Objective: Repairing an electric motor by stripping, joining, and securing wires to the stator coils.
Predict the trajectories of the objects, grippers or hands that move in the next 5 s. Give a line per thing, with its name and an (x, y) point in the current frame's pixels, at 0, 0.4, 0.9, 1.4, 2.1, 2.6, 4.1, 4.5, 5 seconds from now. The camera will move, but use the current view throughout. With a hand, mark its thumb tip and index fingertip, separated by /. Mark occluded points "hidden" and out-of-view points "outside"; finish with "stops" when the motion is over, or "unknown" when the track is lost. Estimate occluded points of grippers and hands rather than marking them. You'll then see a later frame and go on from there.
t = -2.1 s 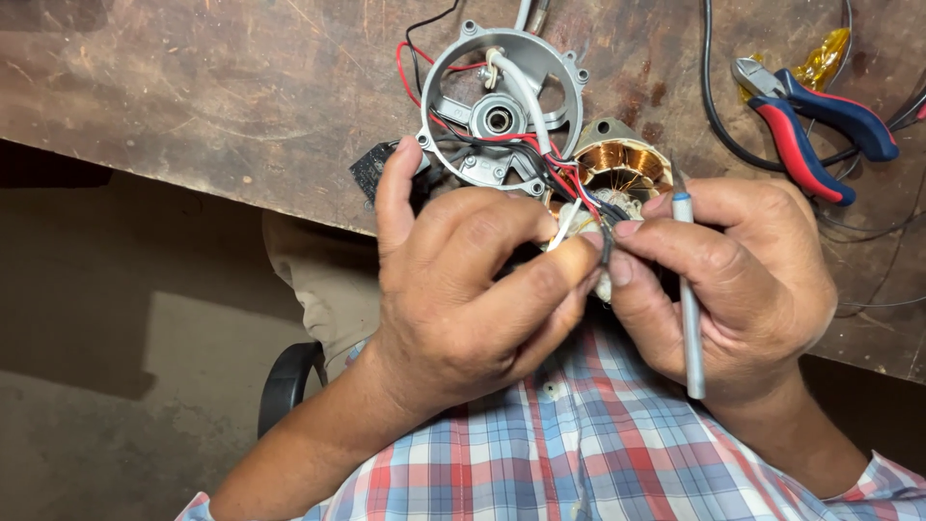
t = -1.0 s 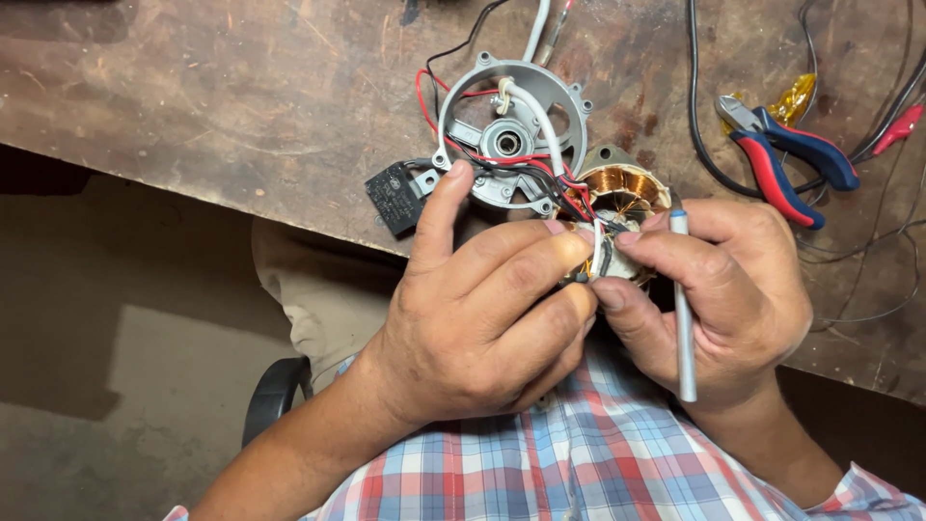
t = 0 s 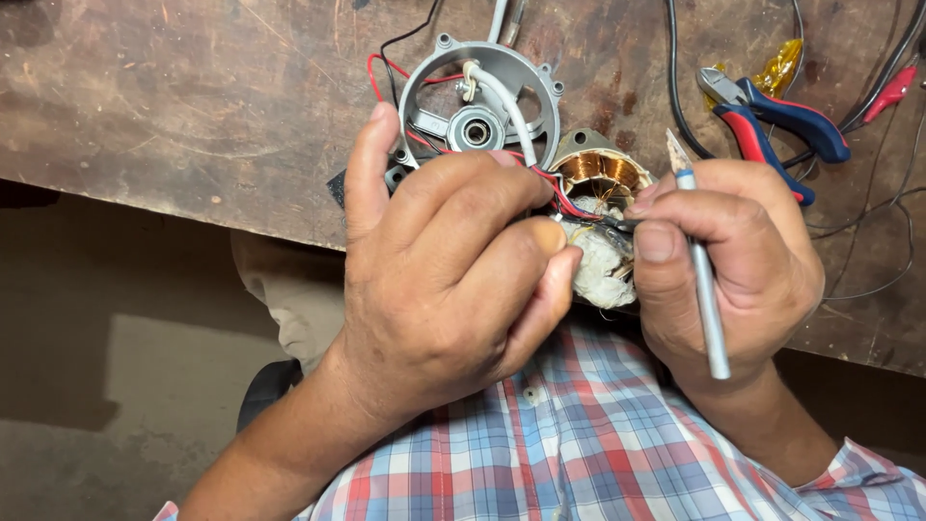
silver craft knife: (700, 260) (702, 252) (698, 254) (702, 247) (695, 252) (688, 256) outside outside outside
copper-coil stator with lead wires: (599, 214) (601, 219) (595, 217) (594, 215) (612, 211) (625, 213) (728, 253) (811, 282) (733, 344)
left hand: (571, 243)/(542, 250) (566, 206)/(576, 190) (580, 203)/(561, 194) (583, 199)/(562, 198) (583, 205)/(568, 201) (583, 204)/(573, 205) (590, 228)/(585, 223) (597, 261)/(600, 251) (487, 353)/(489, 330)
right hand: (651, 226)/(646, 209) (655, 216)/(646, 205) (627, 249)/(645, 201) (647, 215)/(639, 197) (637, 219)/(635, 200) (622, 236)/(634, 205) outside outside outside

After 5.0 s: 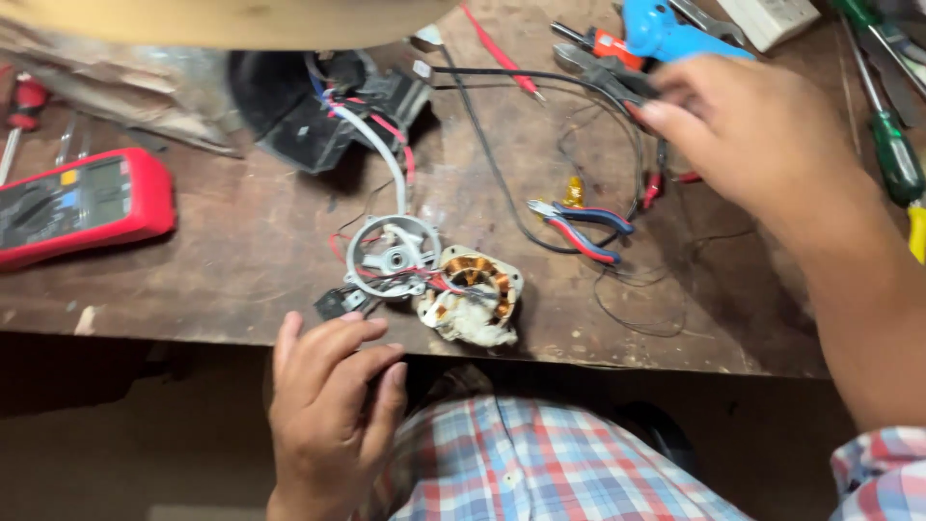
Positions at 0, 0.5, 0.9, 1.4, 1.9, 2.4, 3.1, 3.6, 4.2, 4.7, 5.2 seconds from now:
silver craft knife: (787, 192) (765, 196) (745, 200) (745, 200) (745, 200) (745, 200) (745, 200) (745, 200) (745, 200) (745, 200) hidden
red multimeter probe: (502, 58) (502, 58) (525, 160) (555, 288) (552, 291) (536, 288) (544, 283) (587, 215) (520, 257) stops
red and blue wire cutters: (576, 226) (576, 226) (576, 226) (576, 226) (576, 226) (576, 226) (576, 226) (576, 226) (573, 215) (557, 281) (534, 280)
copper-coil stator with lead wires: (473, 294) (473, 294) (473, 294) (443, 282) (462, 277) (461, 278) (458, 276) (468, 274) (460, 283) (451, 283) (449, 282)
left hand: (399, 368)/(399, 355) (389, 391)/(392, 386) (352, 388)/(355, 382) (443, 296)/(447, 293) (474, 283)/(462, 284) (471, 280)/(460, 285) (475, 281)/(466, 282) (477, 286)/(468, 278) (468, 283)/(465, 278) stops
right hand: (660, 113)/(661, 88) (672, 63)/(691, 61) (718, 110)/(743, 101) (582, 313)/(566, 321) (576, 317)/(592, 299) (561, 311)/(574, 295) (548, 297)/(561, 285) (594, 258)/(600, 246) (577, 240)/(592, 202) (550, 268)/(532, 234) (529, 272)/(511, 230)

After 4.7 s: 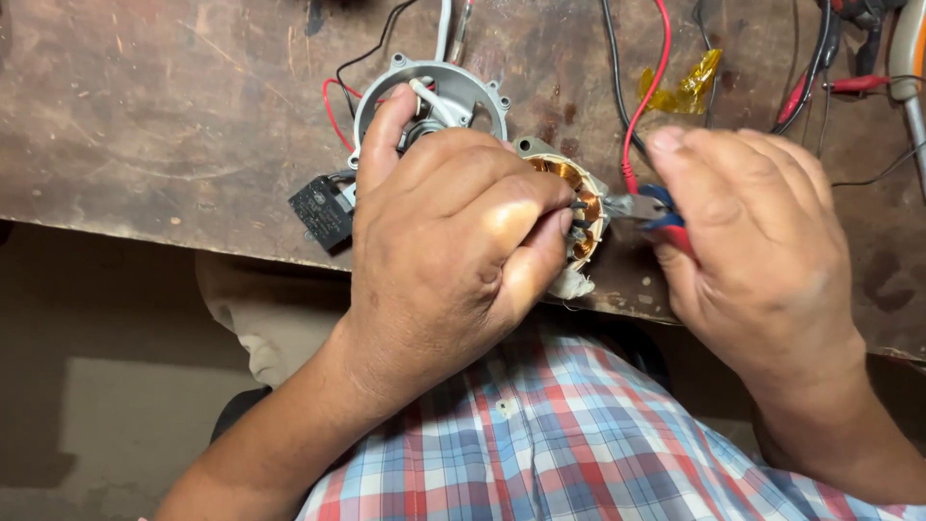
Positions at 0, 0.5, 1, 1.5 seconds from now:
red and blue wire cutters: (666, 217) (637, 212) (633, 218) (705, 184)
right hand: (662, 198)/(660, 143) (630, 199)/(640, 133) (600, 216)/(624, 161) (650, 227)/(686, 124)

